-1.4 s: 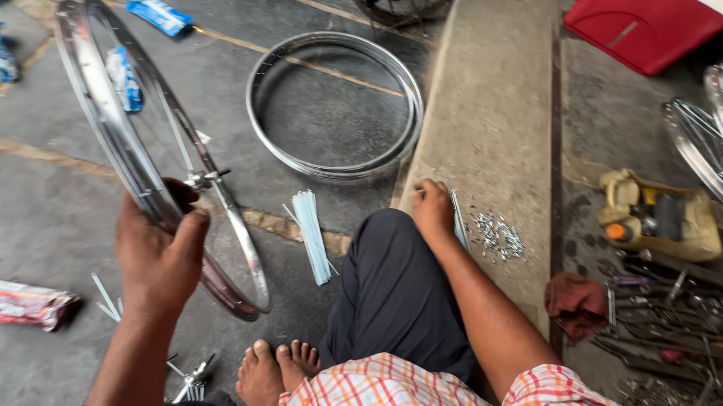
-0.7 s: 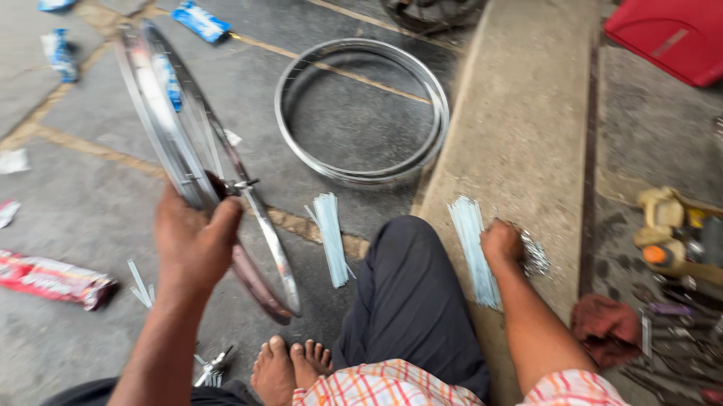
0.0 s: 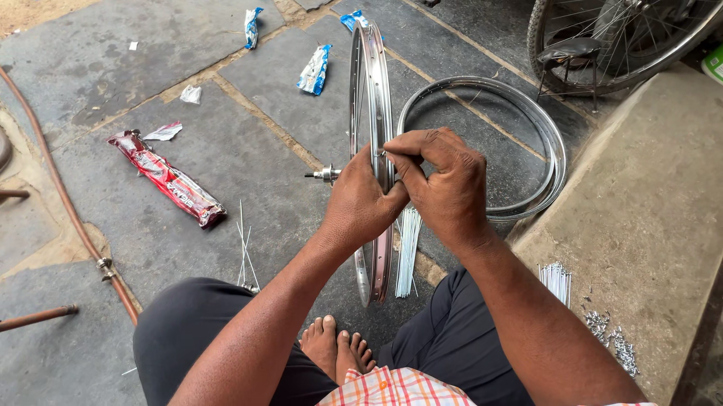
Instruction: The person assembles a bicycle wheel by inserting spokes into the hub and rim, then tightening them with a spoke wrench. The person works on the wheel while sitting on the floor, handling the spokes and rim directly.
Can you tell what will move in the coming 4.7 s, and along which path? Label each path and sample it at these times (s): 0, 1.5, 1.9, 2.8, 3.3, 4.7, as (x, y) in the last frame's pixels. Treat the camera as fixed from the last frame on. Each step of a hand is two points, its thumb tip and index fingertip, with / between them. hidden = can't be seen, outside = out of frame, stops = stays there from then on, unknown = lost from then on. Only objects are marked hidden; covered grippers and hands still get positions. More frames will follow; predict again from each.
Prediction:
chrome bicycle wheel with hub and spokes: (371, 164) (388, 177) (388, 178) (379, 180) (378, 178) (376, 173)
small metal spoke nipple: (383, 151) (396, 164) (397, 166) (387, 169) (386, 169) hidden
left hand: (406, 180)/(390, 160) (419, 204)/(401, 172) (420, 206)/(401, 170) (410, 208)/(393, 173) (407, 208)/(391, 169) (423, 197)/(392, 166)
right hand: (387, 153)/(391, 146) (406, 167)/(403, 160) (407, 170)/(404, 161) (396, 168)/(394, 163) (395, 169)/(394, 163) (385, 156)/(380, 135)

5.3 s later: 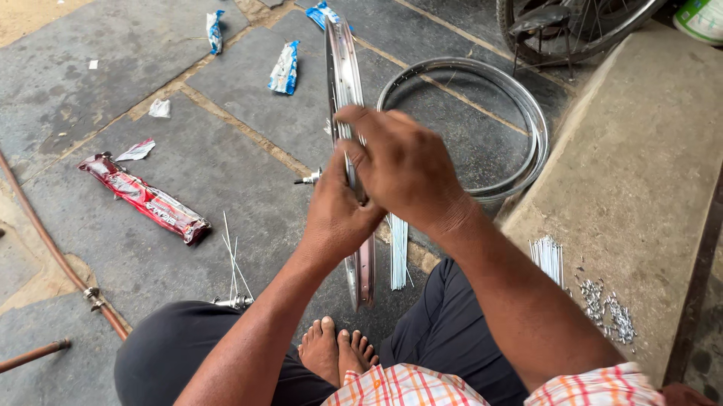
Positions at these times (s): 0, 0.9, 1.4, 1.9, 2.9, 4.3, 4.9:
chrome bicycle wheel with hub and spokes: (350, 164) (325, 158) (311, 152) (306, 153) (345, 149) (347, 153) (335, 159)
left hand: (388, 191)/(362, 159) (348, 187)/(335, 165) (324, 169)/(318, 137) (326, 148)/(305, 122) (326, 164)/(325, 165) (382, 174)/(360, 156) (376, 173)/(355, 154)
right hand: (352, 150)/(353, 125) (344, 203)/(354, 198) (343, 246)/(330, 250) (334, 246)/(322, 250) (576, 296)/(577, 287) (357, 143)/(357, 134) (357, 150)/(345, 137)

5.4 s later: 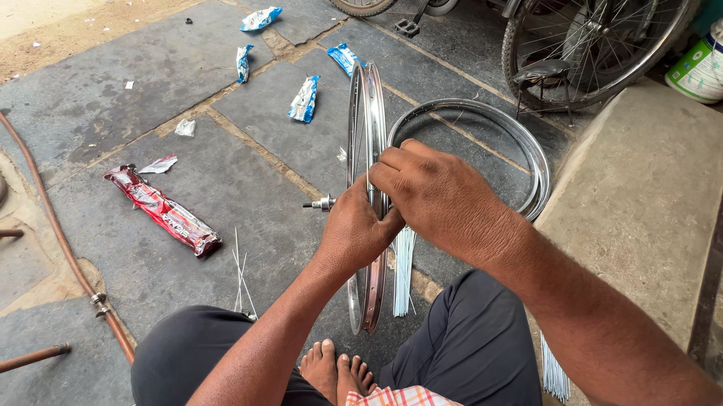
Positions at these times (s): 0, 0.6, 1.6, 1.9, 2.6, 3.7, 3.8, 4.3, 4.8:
chrome bicycle wheel with hub and spokes: (368, 197) (369, 195) (365, 194) (362, 195) (348, 192) (341, 181) (339, 182) (352, 169) (380, 182)
left hand: (411, 208)/(382, 186) (406, 215)/(386, 198) (404, 206)/(386, 200) (401, 203)/(384, 202) (377, 213)/(367, 201) (360, 189)/(357, 166) (354, 190)/(351, 166) (375, 266)/(371, 200) (373, 212)/(362, 206)
right hand: (391, 197)/(386, 179) (373, 198)/(361, 161) (372, 193)/(358, 158) (374, 195)/(358, 159) (360, 210)/(373, 200) (364, 269)/(349, 271) (361, 274)/(345, 273) (366, 220)/(353, 224) (568, 317)/(569, 310)

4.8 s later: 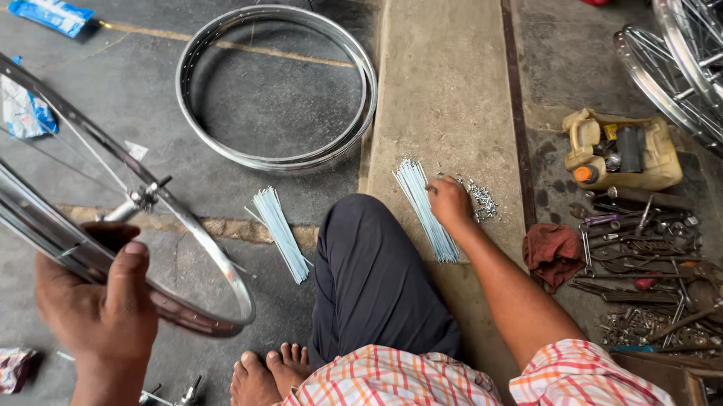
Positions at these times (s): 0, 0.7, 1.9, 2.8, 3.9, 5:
chrome bicycle wheel with hub and spokes: (113, 197) (117, 209) (68, 242) (73, 239) (140, 213) (45, 234)
left hand: (131, 242)/(111, 242) (127, 243)/(108, 239) (151, 230)/(123, 218) (168, 227)/(133, 220) (166, 246)/(146, 235) (67, 246)/(34, 209)
right hand: (428, 190)/(427, 183) (446, 204)/(451, 202) (69, 234)/(44, 227) (49, 242)/outside (209, 200)/(209, 189) (175, 299)/(174, 308)

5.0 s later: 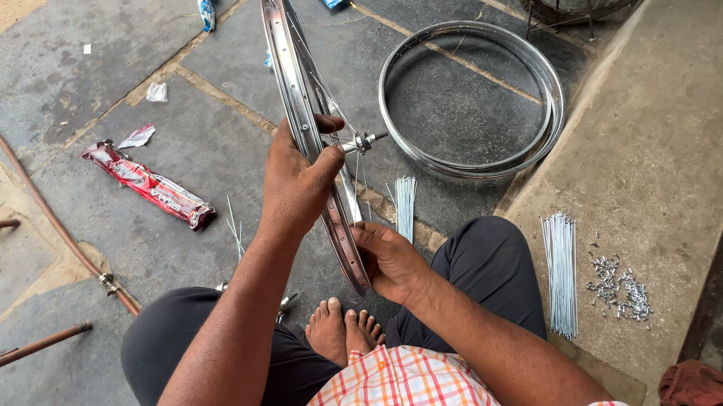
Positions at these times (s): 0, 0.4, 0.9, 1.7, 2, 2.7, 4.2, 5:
chrome bicycle wheel with hub and spokes: (317, 141) (314, 141) (321, 139) (355, 133) (347, 114) (349, 156) (360, 162) (360, 161)
left hand: (334, 155)/(328, 123) (332, 147)/(321, 118) (357, 195)/(315, 129) (330, 154)/(328, 149) (369, 159)/(347, 154) (386, 167)/(359, 159) (391, 181)/(370, 172) (392, 187)/(368, 180)
right hand: (354, 228)/(344, 233) (353, 232)/(345, 236) (357, 192)/(343, 205) (598, 267)/(602, 258) (586, 240)/(590, 239) (359, 159)/(357, 143) (362, 169)/(339, 127) (387, 147)/(395, 126)

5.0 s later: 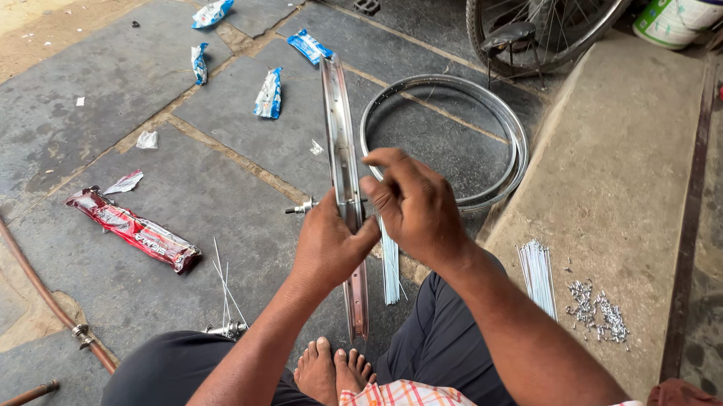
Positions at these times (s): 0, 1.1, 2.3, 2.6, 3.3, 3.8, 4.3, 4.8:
chrome bicycle wheel with hub and spokes: (345, 200) (323, 187) (310, 174) (311, 159) (325, 182) (346, 188) (349, 201) (322, 211)
small metal spoke nipple: hidden hidden hidden hidden hidden hidden (359, 201) (338, 194)
left hand: (374, 222)/(352, 216) (338, 203)/(326, 190) (341, 208)/(309, 170) (366, 253)/(350, 207) (311, 200)/(308, 201) (369, 202)/(350, 196) (382, 217)/(356, 211) (371, 209)/(346, 195)
right hand: (368, 187)/(374, 168) (340, 263)/(343, 281) (344, 250)/(335, 253) (344, 218)/(334, 228) (571, 269)/(566, 263) (502, 217)/(502, 208) (366, 206)/(368, 194) (352, 195)/(347, 179)

